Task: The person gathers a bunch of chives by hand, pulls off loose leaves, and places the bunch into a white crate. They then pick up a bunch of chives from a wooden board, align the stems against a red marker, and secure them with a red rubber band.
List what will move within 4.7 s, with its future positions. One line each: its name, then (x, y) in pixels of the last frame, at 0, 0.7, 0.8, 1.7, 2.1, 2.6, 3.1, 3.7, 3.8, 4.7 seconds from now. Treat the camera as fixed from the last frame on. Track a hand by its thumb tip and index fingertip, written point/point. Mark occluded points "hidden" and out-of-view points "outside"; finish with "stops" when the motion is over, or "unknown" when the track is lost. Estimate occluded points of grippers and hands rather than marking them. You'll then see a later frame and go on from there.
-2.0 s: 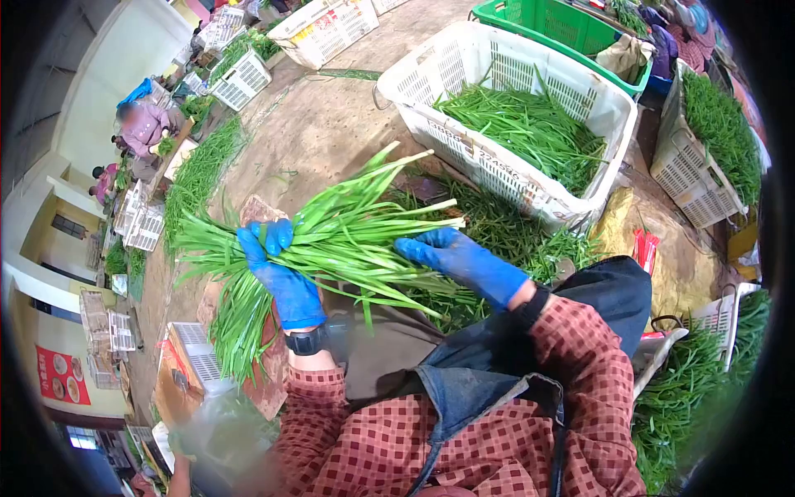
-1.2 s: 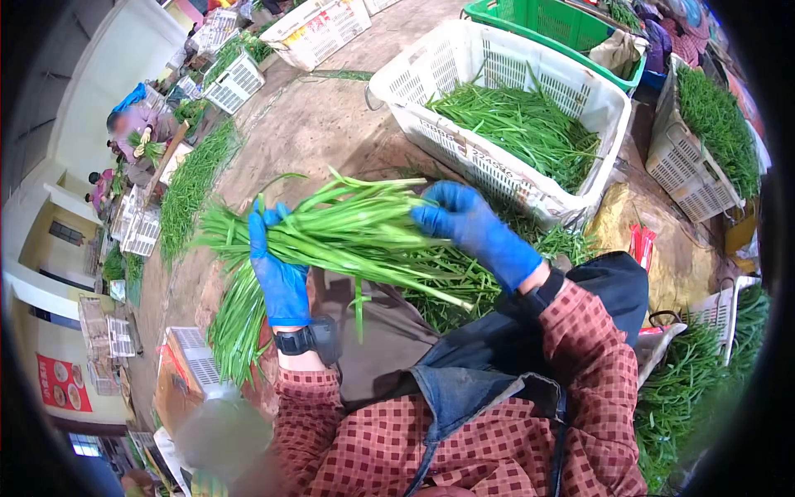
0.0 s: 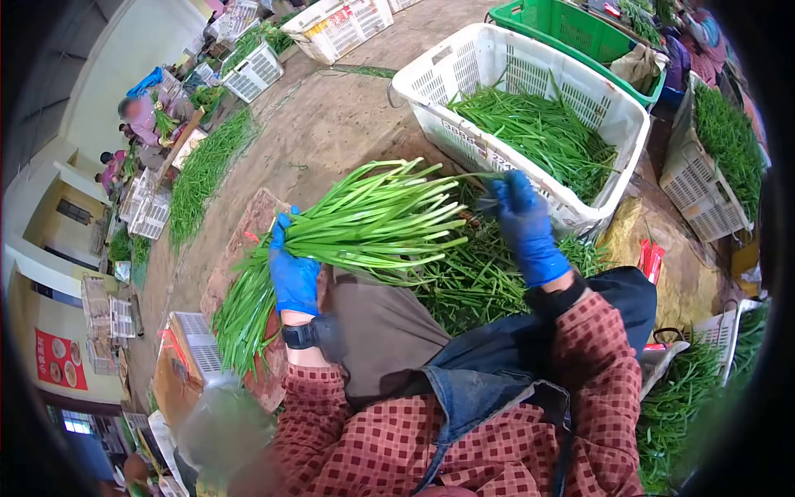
bunch of green chives: (342, 227) (343, 224) (343, 223) (347, 222) (329, 220) (340, 218) (337, 203) (356, 187) (358, 189) (333, 201)
left hand: (277, 224)/(286, 211) (280, 223)/(288, 210) (278, 225)/(286, 211) (280, 221)/(287, 208) (258, 221)/(269, 215) (276, 203)/(286, 197) (270, 197)/(276, 191) (284, 190)/(289, 180) (288, 190)/(293, 181) (266, 199)/(273, 193)
right hand: (488, 190)/(497, 183) (410, 245)/(411, 241) (419, 232)/(425, 230) (419, 268)/(417, 251) (542, 233)/(547, 225) (451, 198)/(448, 208) (491, 252)/(490, 236) (461, 227)/(447, 201) (467, 230)/(443, 207) (411, 294)/(415, 277)

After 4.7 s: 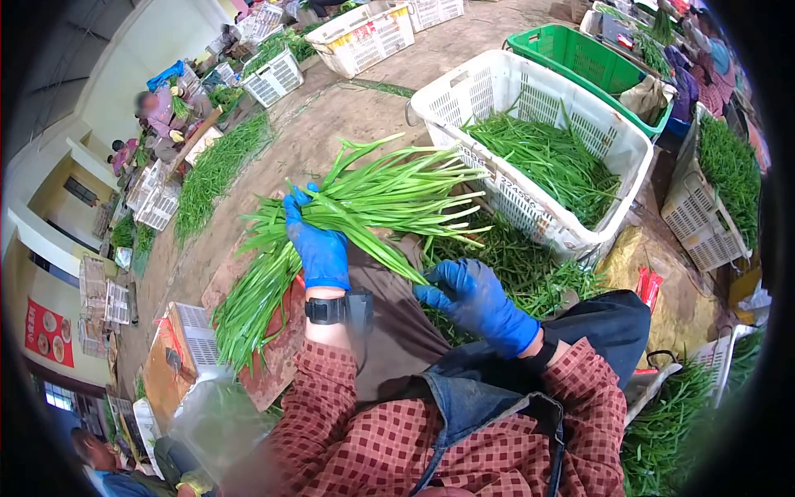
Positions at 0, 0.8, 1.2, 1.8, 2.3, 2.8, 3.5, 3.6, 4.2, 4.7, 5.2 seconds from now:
bunch of green chives: (354, 205) (363, 211) (371, 224) (359, 236) (349, 248) (411, 153) (519, 175) (474, 202) (383, 204) (385, 209) (380, 210)
left hand: (289, 197)/(296, 192) (294, 203)/(301, 197) (297, 199)/(298, 193) (281, 203)/(290, 211) (273, 211)/(293, 221) (431, 130)/(438, 140) (488, 212)/(492, 162) (489, 239)/(473, 196) (365, 169)/(384, 162) (358, 184)/(369, 172) (358, 187)/(368, 180)
right hand: (420, 296)/(424, 281) (525, 240)/(516, 243) (471, 234)/(461, 232) (460, 252)/(449, 247) (525, 262)/(537, 264) (487, 253)/(511, 167) (510, 206)/(491, 189) (478, 227)/(450, 217) (515, 247)/(508, 234) (465, 262)/(464, 255) (472, 235)/(471, 231)

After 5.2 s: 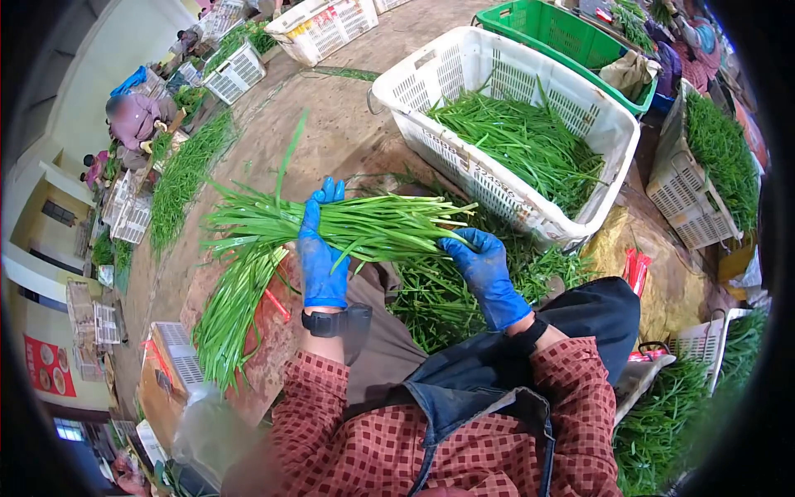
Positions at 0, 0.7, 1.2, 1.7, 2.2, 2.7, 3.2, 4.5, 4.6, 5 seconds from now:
bunch of green chives: (338, 224) (346, 228) (332, 222) (336, 228) (335, 235) (333, 233) (341, 240) (316, 227) stops
left hand: (311, 200)/(323, 190) (314, 202)/(327, 186) (296, 206)/(302, 184) (276, 213)/(286, 214) (276, 212)/(290, 223) (273, 214)/(290, 229) (274, 217)/(290, 229) (247, 211)/(257, 215) (246, 211)/(255, 213) (246, 207)/(255, 206)
right hand: (444, 242)/(443, 236) (462, 238)/(456, 230) (503, 234)/(498, 230) (443, 289)/(460, 289) (446, 259)/(449, 235) (516, 230)/(516, 259) (458, 247)/(448, 249) (474, 276)/(465, 241) (476, 270)/(468, 245) (457, 270)/(452, 254)

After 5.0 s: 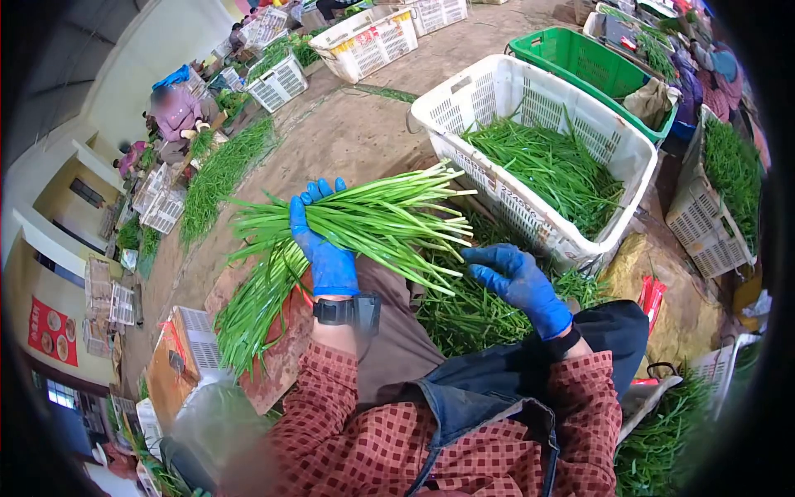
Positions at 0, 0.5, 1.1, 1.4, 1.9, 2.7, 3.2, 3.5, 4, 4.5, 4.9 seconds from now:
bunch of green chives: (352, 224) (367, 227) (370, 235) (367, 237) (363, 238) (365, 242) (381, 238) (384, 245) (364, 248) (379, 250) (383, 246)
left hand: (293, 199)/(301, 199) (313, 201)/(322, 205) (327, 208)/(335, 211) (326, 208)/(338, 213) (298, 223)/(306, 216) (310, 214)/(317, 225) (338, 205)/(345, 208) (326, 205)/(330, 218) (300, 209)/(307, 225) (324, 207)/(324, 223) (320, 203)/(323, 216)
right hand: (477, 271)/(473, 257) (453, 277)/(449, 266) (466, 263)/(462, 263) (460, 266)/(460, 268) (498, 268)/(511, 277) (476, 283)/(474, 264) (485, 251)/(476, 252) (461, 306)/(460, 289) (509, 246)/(497, 248) (516, 229)/(507, 237) (477, 254)/(472, 264)

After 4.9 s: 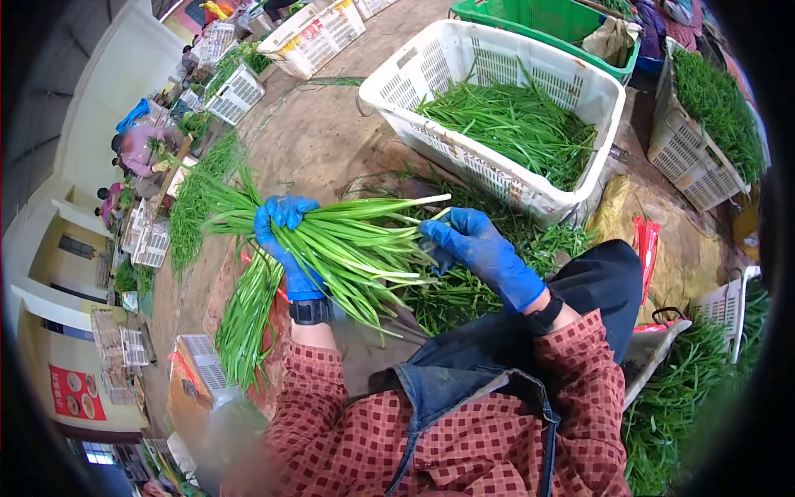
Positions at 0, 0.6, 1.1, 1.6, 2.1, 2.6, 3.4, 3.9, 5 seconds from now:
bunch of green chives: (329, 239) (319, 242) (311, 246) (302, 235) (324, 236) (310, 231) (315, 220) (318, 221) (500, 236)
left hand: (264, 209)/(270, 220) (251, 214)/(259, 228) (244, 220)/(253, 234) (231, 213)/(240, 226) (253, 207)/(260, 219) (236, 203)/(245, 215) (235, 195)/(246, 210) (247, 189)/(257, 205) (475, 243)/(503, 215)
right hand: (426, 228)/(427, 239) (414, 264)/(416, 248) (469, 200)/(462, 205) (438, 240)/(439, 216) (416, 251)/(413, 237) (499, 194)/(492, 189) (428, 240)/(423, 220) (462, 185)/(458, 195) (501, 160)/(478, 167)

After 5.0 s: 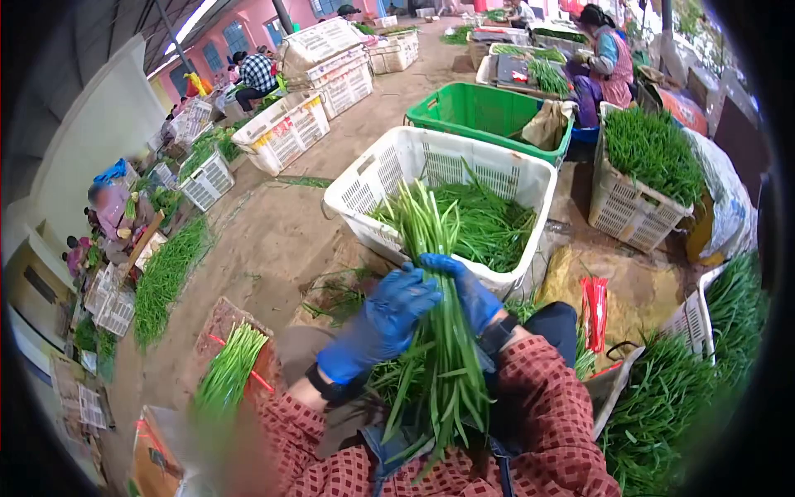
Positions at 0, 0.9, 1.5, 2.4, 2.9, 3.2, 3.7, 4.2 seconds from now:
bunch of green chives: (439, 311) (376, 381) (378, 375) (372, 383) (371, 385) (362, 383) (370, 380) (376, 375)
left hand: (421, 319)/(439, 295) (334, 323)/(358, 299) (345, 328)/(358, 308) (359, 334)/(364, 310) (350, 344)/(363, 300) (340, 345)/(358, 301) (344, 342)/(363, 299) (341, 331)/(350, 306)
right hand: (435, 256)/(419, 262) (387, 380)/(384, 351) (357, 321)/(364, 317) (321, 309)/(329, 298) (396, 300)/(407, 296) (382, 300)/(386, 299) (402, 259)/(402, 260) (398, 329)/(393, 300)

